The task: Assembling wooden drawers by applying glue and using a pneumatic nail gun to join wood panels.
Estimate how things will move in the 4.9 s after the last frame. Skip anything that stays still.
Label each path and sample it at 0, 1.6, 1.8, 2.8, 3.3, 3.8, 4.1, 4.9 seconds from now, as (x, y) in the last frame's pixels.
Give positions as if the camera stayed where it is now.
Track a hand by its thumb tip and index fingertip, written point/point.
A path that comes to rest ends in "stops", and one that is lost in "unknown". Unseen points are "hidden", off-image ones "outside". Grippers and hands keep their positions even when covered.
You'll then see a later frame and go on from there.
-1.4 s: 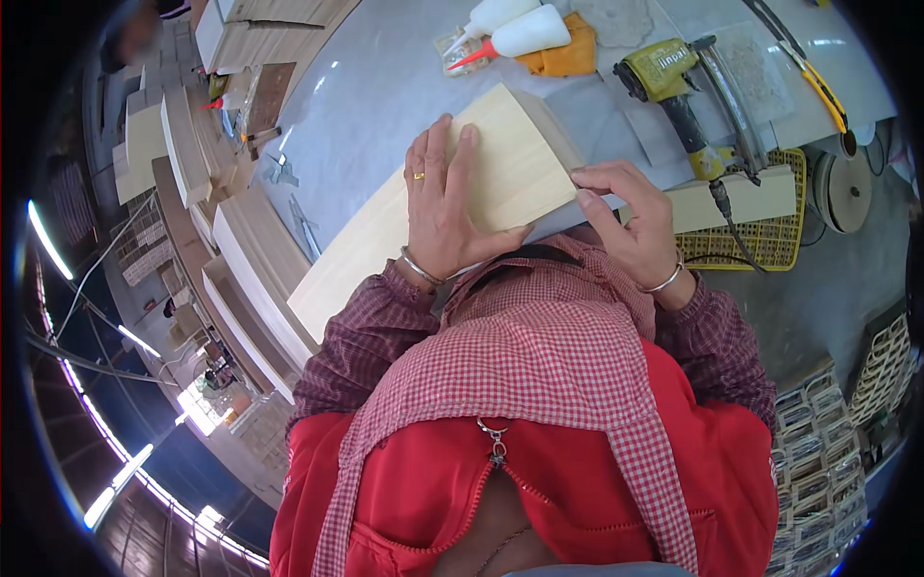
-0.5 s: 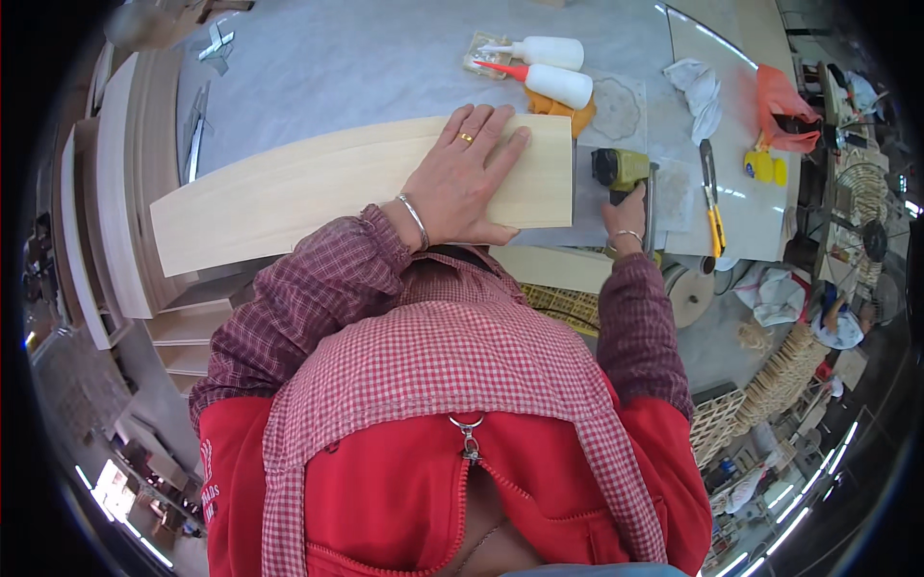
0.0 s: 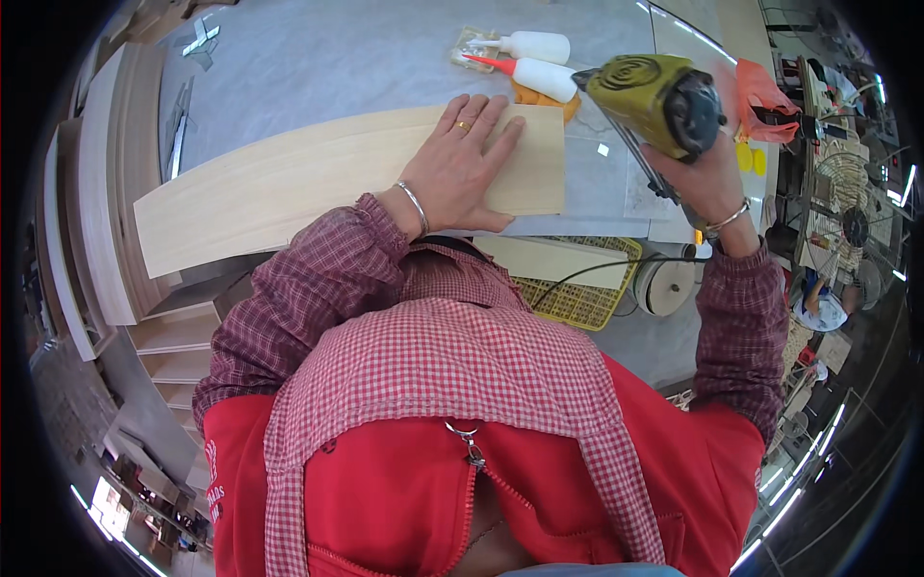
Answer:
wooden drawer with bottom panel: hidden (353, 178) (355, 173) (355, 164) (354, 159) (357, 159) (360, 159) (300, 173)
yellow pneumatic nail gun: (657, 115) (645, 151) (655, 173) (645, 258) (638, 258) (635, 262) (638, 259) (611, 272)
right hand: (654, 155)/(664, 131) (663, 188)/(668, 165) (665, 204)/(672, 184) (634, 298)/(645, 267) (617, 302)/(628, 278) (621, 300)/(630, 276) (620, 298)/(629, 276) (612, 299)/(613, 307)

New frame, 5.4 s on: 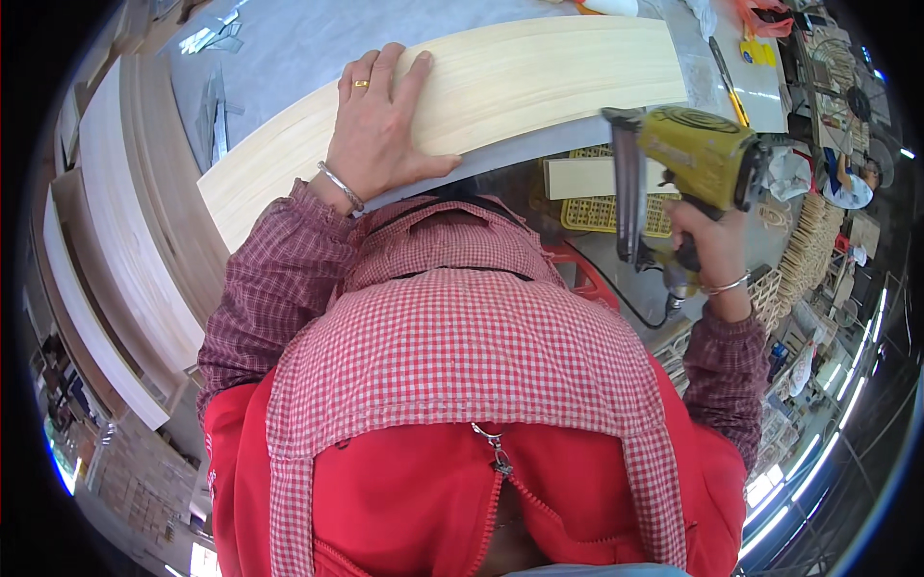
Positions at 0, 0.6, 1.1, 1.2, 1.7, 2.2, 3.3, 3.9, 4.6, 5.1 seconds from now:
wooden drawer with bottom panel: (448, 98) (453, 108) (458, 116) (455, 122) (434, 127) (422, 145) (396, 157) (458, 150) (287, 253) (284, 245)
yellow pneumatic nail gun: (681, 173) (676, 187) (672, 189) (669, 192) (676, 93) (664, 92) (563, 115) (611, 111) (340, 270) (392, 293)
right hand: (680, 202)/(681, 204) (664, 216)/(667, 207) (660, 225)/(664, 212) (662, 222)/(665, 210) (668, 121)/(661, 108) (658, 119)/(653, 108) (565, 150)/(565, 134) (598, 155)/(602, 140) (343, 312)/(356, 301) (394, 335)/(397, 321)

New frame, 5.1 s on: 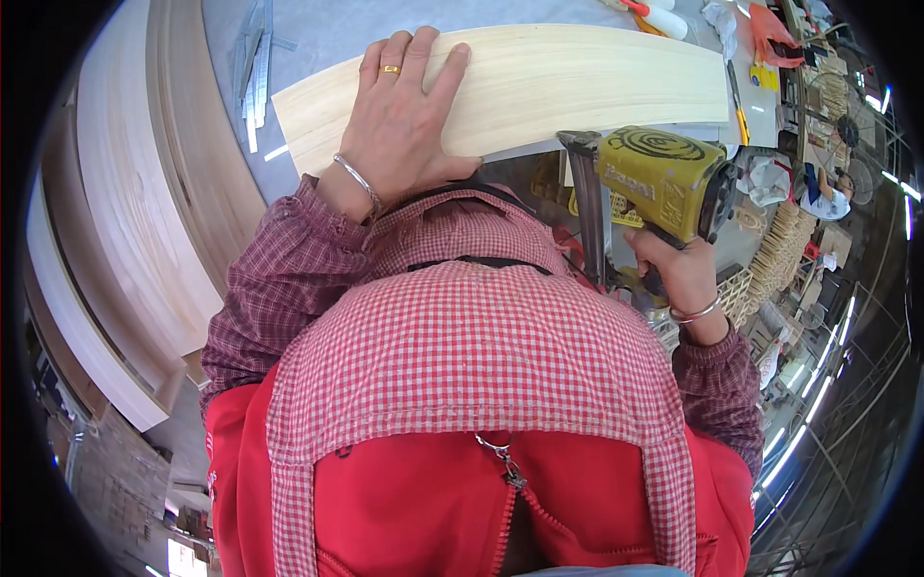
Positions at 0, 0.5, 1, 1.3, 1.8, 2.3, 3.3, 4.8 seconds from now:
wooden drawer with bottom panel: (507, 92) (477, 88) (473, 76) (245, 147) (245, 205) (248, 201) (266, 223) (255, 241)
yellow pneumatic nail gun: (653, 190) (619, 185) (704, 136) (256, 39) (141, 165) (143, 161) (291, 179) (294, 253)
right hand: (635, 238)/(638, 224) (609, 232)/(616, 213) (683, 203)/(679, 178) (261, 172)/(286, 118) (167, 251)/(170, 203) (169, 246)/(179, 218) (341, 262)/(286, 230) (329, 319)/(296, 277)

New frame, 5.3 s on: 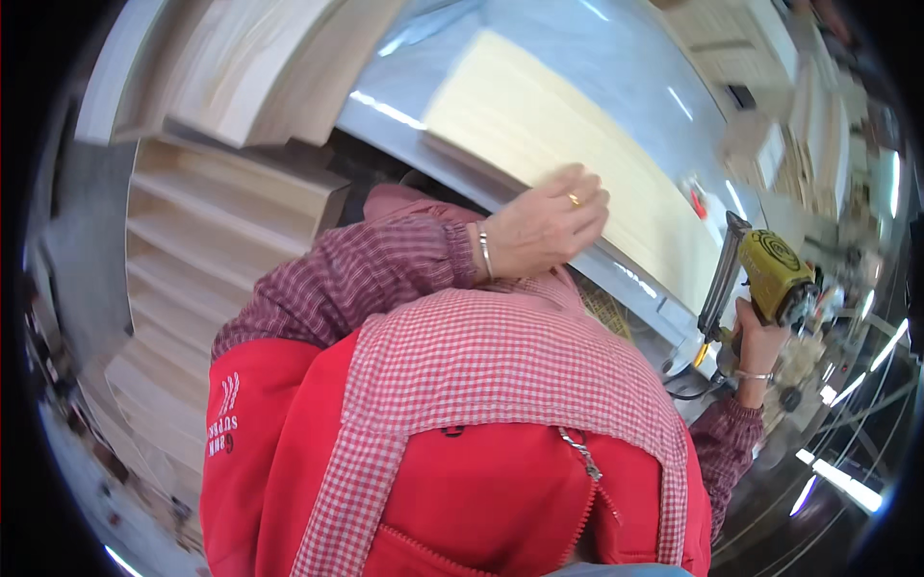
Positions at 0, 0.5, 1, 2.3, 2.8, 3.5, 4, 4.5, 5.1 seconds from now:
wooden drawer with bottom panel: (585, 166) (777, 276) (826, 271) (735, 428) (475, 486) (450, 489) (423, 472) (403, 467) (407, 461)
yellow pneumatic nail gun: (762, 281) (779, 313) (769, 283) hidden hidden hidden hidden hidden hidden
left hand: (578, 231)/(604, 211) (734, 276)/(774, 249) (809, 287)/(845, 264) (630, 513)/(645, 472) (465, 499)/(438, 475) (483, 445)/(463, 457) (438, 450)/(432, 448) (418, 447)/(413, 449) (406, 440)/(399, 443)
right hand: (738, 302)/(747, 291) (766, 315)/(767, 313) (756, 287)/(760, 288) (763, 339)/(761, 329) (519, 415)/(524, 407) (535, 399)/(534, 391) (666, 300)/(671, 300) (660, 297)/(663, 295) (667, 295)/(667, 291)

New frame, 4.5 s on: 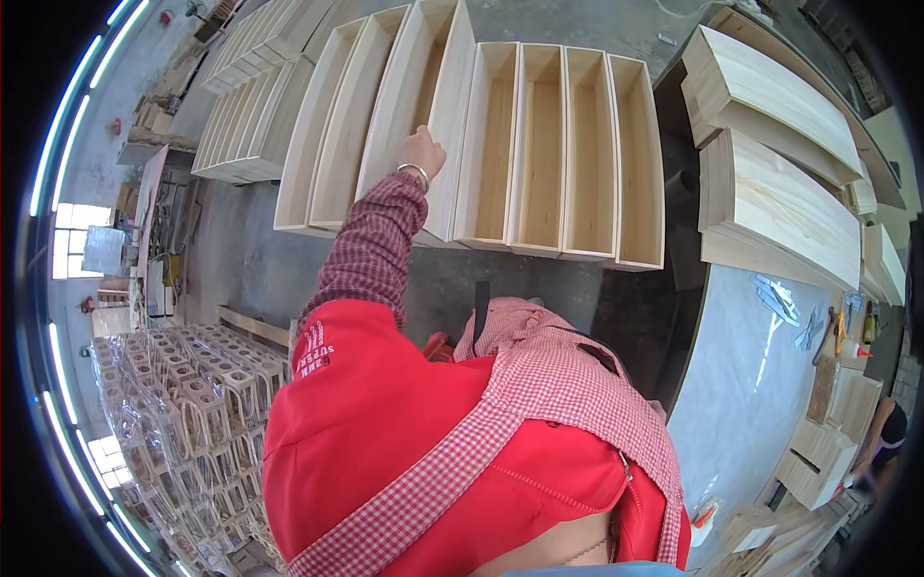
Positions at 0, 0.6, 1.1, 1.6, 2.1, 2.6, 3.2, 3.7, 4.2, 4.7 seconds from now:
wooden drawer with bottom panel: (419, 115) (418, 126) (428, 99) (468, 62) stops
open wooden drawer frame: (772, 101) (772, 101) (772, 101) (772, 101) (777, 89) (839, 67) (792, 438) (745, 426) (730, 418) (726, 415)
left hand: (430, 145)/(422, 142) (441, 131)/(432, 127) (456, 112)/(437, 97) (775, 120)/(764, 119) (778, 84)/(778, 89) (811, 22)/(814, 26) (851, 361)/(850, 358) (784, 394)/(782, 386) (740, 400)/(749, 404) (723, 414)/(733, 412)
right hand: (641, 401)/(644, 403) (630, 420)/(632, 419) (642, 424)/(643, 425) (655, 449)/(655, 452) (609, 453)/(603, 453) (706, 432)/(707, 437) (736, 525)/(736, 528) (703, 515)/(690, 517) (718, 517)/(711, 519) (689, 512)/(700, 511)

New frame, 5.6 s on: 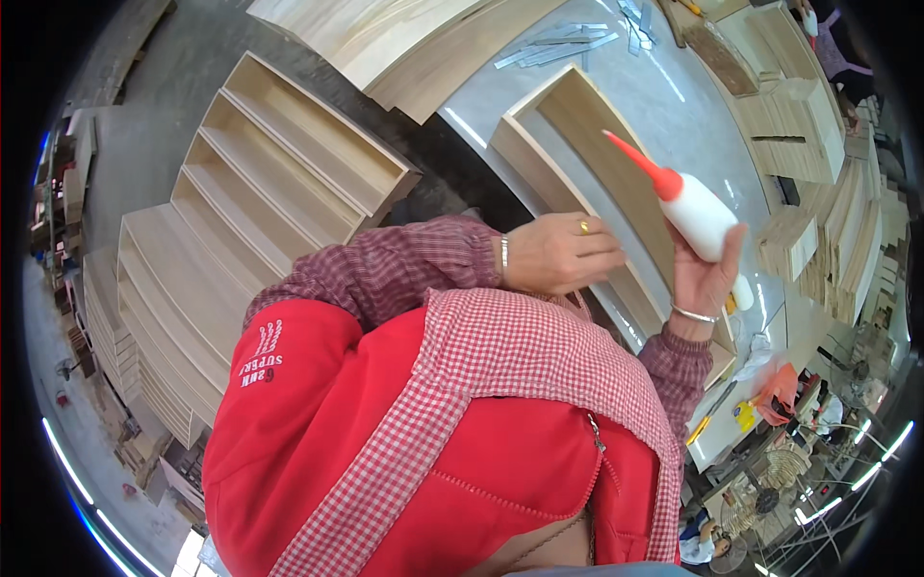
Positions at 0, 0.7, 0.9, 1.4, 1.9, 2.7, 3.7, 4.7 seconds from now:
white glue bottle with red nozzle: (693, 211) (652, 174) (652, 173) (671, 150) (687, 136) (686, 139) (733, 276) (742, 361)
left hand: (603, 269)/(621, 255) (524, 238)/(534, 223) (525, 238)/(534, 222) (527, 231)/(537, 214) (530, 222)/(545, 197) (549, 234)/(570, 204) (576, 269)/(601, 239) (600, 278)/(626, 253)
right hand: (737, 225)/(717, 199) (677, 175)/(683, 161) (676, 173)/(684, 161) (693, 154)/(706, 147) (710, 138)/(721, 136) (712, 142)/(720, 142) (750, 290)/(760, 284) (752, 374)/(757, 373)

